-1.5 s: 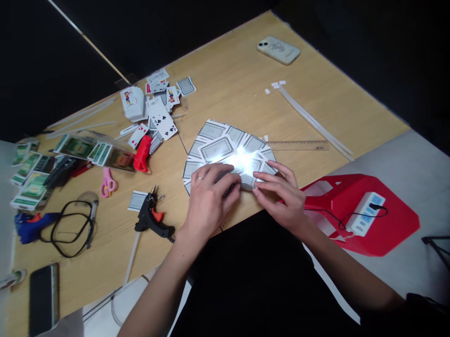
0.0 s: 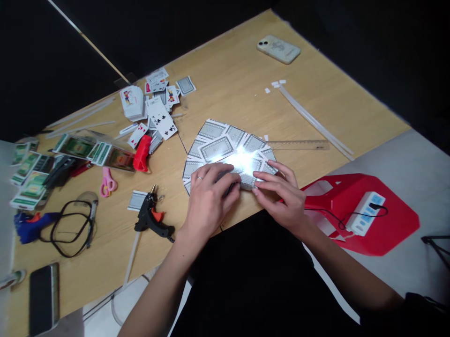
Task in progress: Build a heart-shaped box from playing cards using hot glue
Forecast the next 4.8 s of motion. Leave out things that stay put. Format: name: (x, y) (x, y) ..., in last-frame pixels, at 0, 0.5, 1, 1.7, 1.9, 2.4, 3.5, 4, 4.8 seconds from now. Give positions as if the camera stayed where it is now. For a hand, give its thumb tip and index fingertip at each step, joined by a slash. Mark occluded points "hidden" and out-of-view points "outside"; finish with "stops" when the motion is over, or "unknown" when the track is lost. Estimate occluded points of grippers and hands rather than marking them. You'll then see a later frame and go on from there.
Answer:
heart-shaped playing card box: (228, 154) (229, 154) (228, 154) (228, 155) (229, 156) (227, 164) (227, 164) (227, 164) (219, 164)
left hand: (237, 183)/(241, 182) (238, 183)/(240, 181) (237, 184)/(240, 182) (238, 191)/(240, 179) (236, 192)/(237, 176) (189, 201)/(198, 210) (300, 318)/(297, 327) (186, 245)/(187, 265) (180, 217)/(181, 209)
right hand: (257, 189)/(253, 185) (257, 189)/(254, 186) (257, 189)/(254, 186) (256, 194)/(254, 184) (259, 196)/(257, 179) (282, 185)/(284, 172) (273, 215)/(256, 212) (265, 221)/(269, 233) (238, 189)/(230, 173)

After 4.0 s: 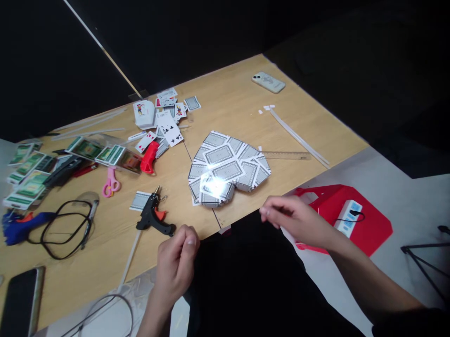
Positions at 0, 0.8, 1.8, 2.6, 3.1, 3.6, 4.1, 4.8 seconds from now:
left hand: (192, 234)/(192, 254) (185, 212)/(186, 206) (181, 220)/(187, 216) (225, 235)/(227, 234) (223, 237)/(223, 239) (226, 247)/(224, 248) (207, 231)/(212, 227) (197, 194)/(187, 181)
right hand: (261, 211)/(264, 224) (238, 187)/(232, 174) (242, 167)/(241, 150) (228, 237)/(216, 231) (231, 238)/(228, 246) (226, 254)/(228, 244) (228, 225)/(223, 229) (263, 164)/(260, 158)

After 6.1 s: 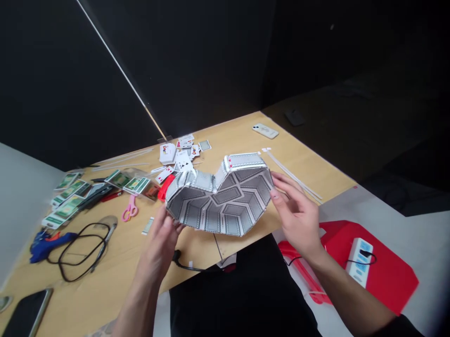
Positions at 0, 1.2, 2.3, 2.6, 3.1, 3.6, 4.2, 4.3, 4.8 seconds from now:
heart-shaped playing card box: (221, 197) (206, 221) (238, 177) (235, 180) (231, 182) (242, 181) (243, 178) stops
five of clubs playing card: hidden hidden (203, 221) (203, 221) (203, 217) (204, 221) (210, 244) (217, 229) (232, 217)
left hand: (173, 214)/(179, 193) (219, 180)/(218, 176) (223, 199)/(224, 197) (218, 203)/(220, 203) (204, 226)/(201, 209) (206, 229)/(203, 212) (196, 257)/(200, 259) (182, 256)/(186, 253) (173, 250)/(177, 247)
right hand: (272, 193)/(269, 180) (233, 236)/(227, 223) (239, 195)/(235, 197) (229, 230)/(230, 235) (221, 217)/(217, 208) (253, 203)/(248, 208) (211, 242)/(213, 228) (217, 231)/(220, 213) (231, 218)/(235, 203)

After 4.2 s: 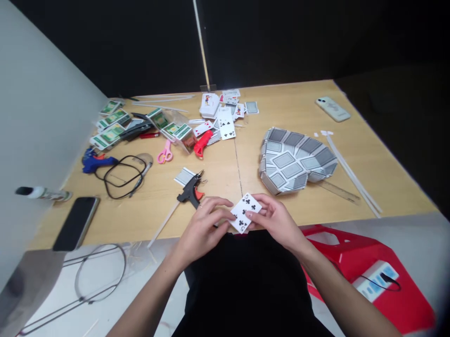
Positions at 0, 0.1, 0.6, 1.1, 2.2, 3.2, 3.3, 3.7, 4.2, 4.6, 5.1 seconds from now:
five of clubs playing card: (245, 213) (250, 201) (268, 193) (365, 195) (425, 224) (255, 203) (254, 199) (253, 198) (255, 199) stops
clear plastic ruler: (339, 192) (339, 192) (339, 192) (332, 187) (360, 207) (219, 193) (224, 201) (237, 201) (238, 200) (244, 200) (244, 199)
left hand: (228, 219)/(232, 222) (212, 213)/(216, 212) (202, 204)/(205, 203) (250, 220)/(256, 220) (265, 232)/(270, 235) (219, 194)/(219, 192) (225, 201)/(226, 196) (237, 205)/(239, 194) (244, 215)/(244, 194) (249, 214)/(249, 196) (249, 215)/(249, 197)
right hand: (246, 211)/(246, 198) (250, 202)/(254, 186) (268, 194)/(273, 181) (345, 198)/(370, 189) (402, 231)/(433, 223) (254, 209)/(254, 205) (254, 202)/(256, 201) (252, 201)/(254, 190) (255, 201)/(256, 191) (260, 202)/(258, 190) (254, 204)/(256, 192)

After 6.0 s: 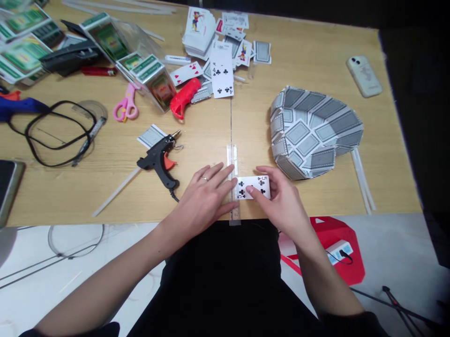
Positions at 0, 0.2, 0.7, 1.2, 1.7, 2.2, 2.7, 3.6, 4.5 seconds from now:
five of clubs playing card: (252, 187) (252, 187) (248, 186) (252, 187) (251, 187) (251, 187) (246, 187) (239, 191) (239, 190)
right hand: (247, 187)/(254, 170) (251, 185)/(255, 171) (247, 189)/(245, 182) (252, 192)/(250, 182) (252, 191)/(249, 181) (251, 190)/(249, 183) (241, 197)/(243, 181) (249, 196)/(244, 188) (253, 175)/(243, 168)

